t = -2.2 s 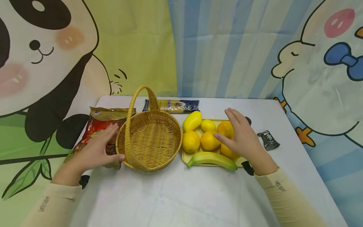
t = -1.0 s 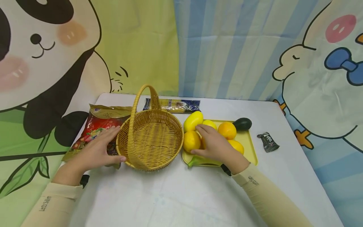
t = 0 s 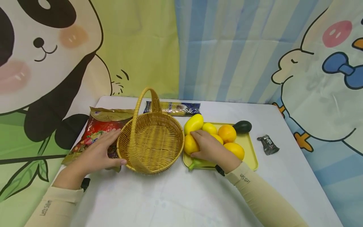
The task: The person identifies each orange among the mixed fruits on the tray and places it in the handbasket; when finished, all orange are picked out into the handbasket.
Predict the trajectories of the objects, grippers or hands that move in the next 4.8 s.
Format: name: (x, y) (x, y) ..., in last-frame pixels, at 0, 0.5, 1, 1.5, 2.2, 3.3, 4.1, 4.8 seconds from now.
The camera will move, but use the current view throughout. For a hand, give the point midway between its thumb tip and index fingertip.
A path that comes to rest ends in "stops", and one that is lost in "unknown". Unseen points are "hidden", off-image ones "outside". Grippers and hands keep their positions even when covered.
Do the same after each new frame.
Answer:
orange: (192, 144) (192, 145) (194, 144) (203, 136) (206, 130) (193, 122) (174, 122) (152, 126)
right hand: (189, 143) (190, 145) (192, 143) (200, 137) (204, 130) (190, 122) (171, 122) (150, 126)

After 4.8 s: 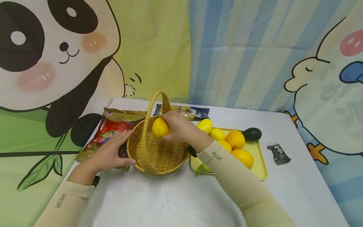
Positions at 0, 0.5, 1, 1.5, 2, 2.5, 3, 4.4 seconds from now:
orange: (161, 127) (152, 132) (145, 137) (144, 141) (143, 143) (146, 143) stops
right hand: (159, 127) (149, 133) (144, 141) (141, 140) (140, 140) (144, 135) (159, 123) (229, 121)

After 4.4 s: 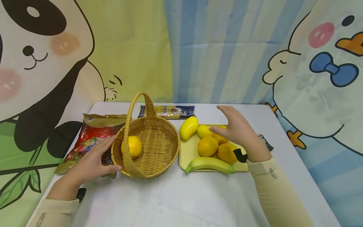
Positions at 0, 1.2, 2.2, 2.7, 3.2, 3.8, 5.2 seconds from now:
orange: (228, 153) (228, 153) (230, 153) (235, 154) (238, 152) (237, 145) (203, 129)
right hand: (213, 118) (227, 148) (229, 152) (233, 153) (237, 151) (236, 144) (201, 128)

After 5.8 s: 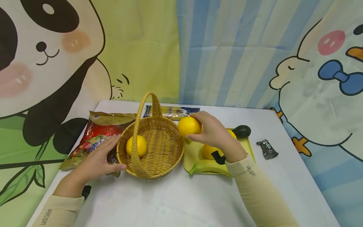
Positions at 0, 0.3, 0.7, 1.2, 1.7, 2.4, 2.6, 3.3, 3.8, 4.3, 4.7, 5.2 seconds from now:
orange: (189, 127) (178, 125) (163, 121) (153, 122) (148, 126) (148, 130) (148, 131) (149, 132) stops
right hand: (186, 127) (175, 124) (160, 120) (149, 121) (144, 126) (144, 130) (144, 131) (145, 131) (147, 123) (162, 115) (180, 110) (204, 117)

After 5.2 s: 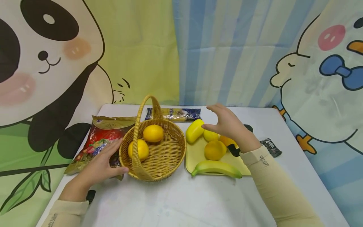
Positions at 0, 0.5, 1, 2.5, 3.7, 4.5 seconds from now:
orange: (215, 151) (215, 151) (215, 151) (215, 150) (215, 149) (212, 143)
right hand: (203, 117) (210, 130) (214, 140) (214, 149) (214, 148) (212, 142)

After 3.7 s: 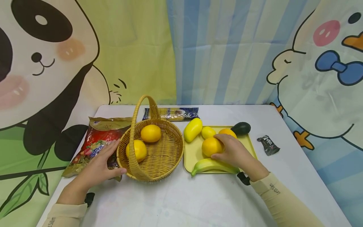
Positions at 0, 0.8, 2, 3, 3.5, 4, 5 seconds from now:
orange: (213, 148) (210, 142) (193, 125) (169, 128) (159, 137) (152, 151) (151, 162)
right hand: (212, 147) (210, 140) (192, 125) (167, 128) (156, 137) (150, 151) (147, 164)

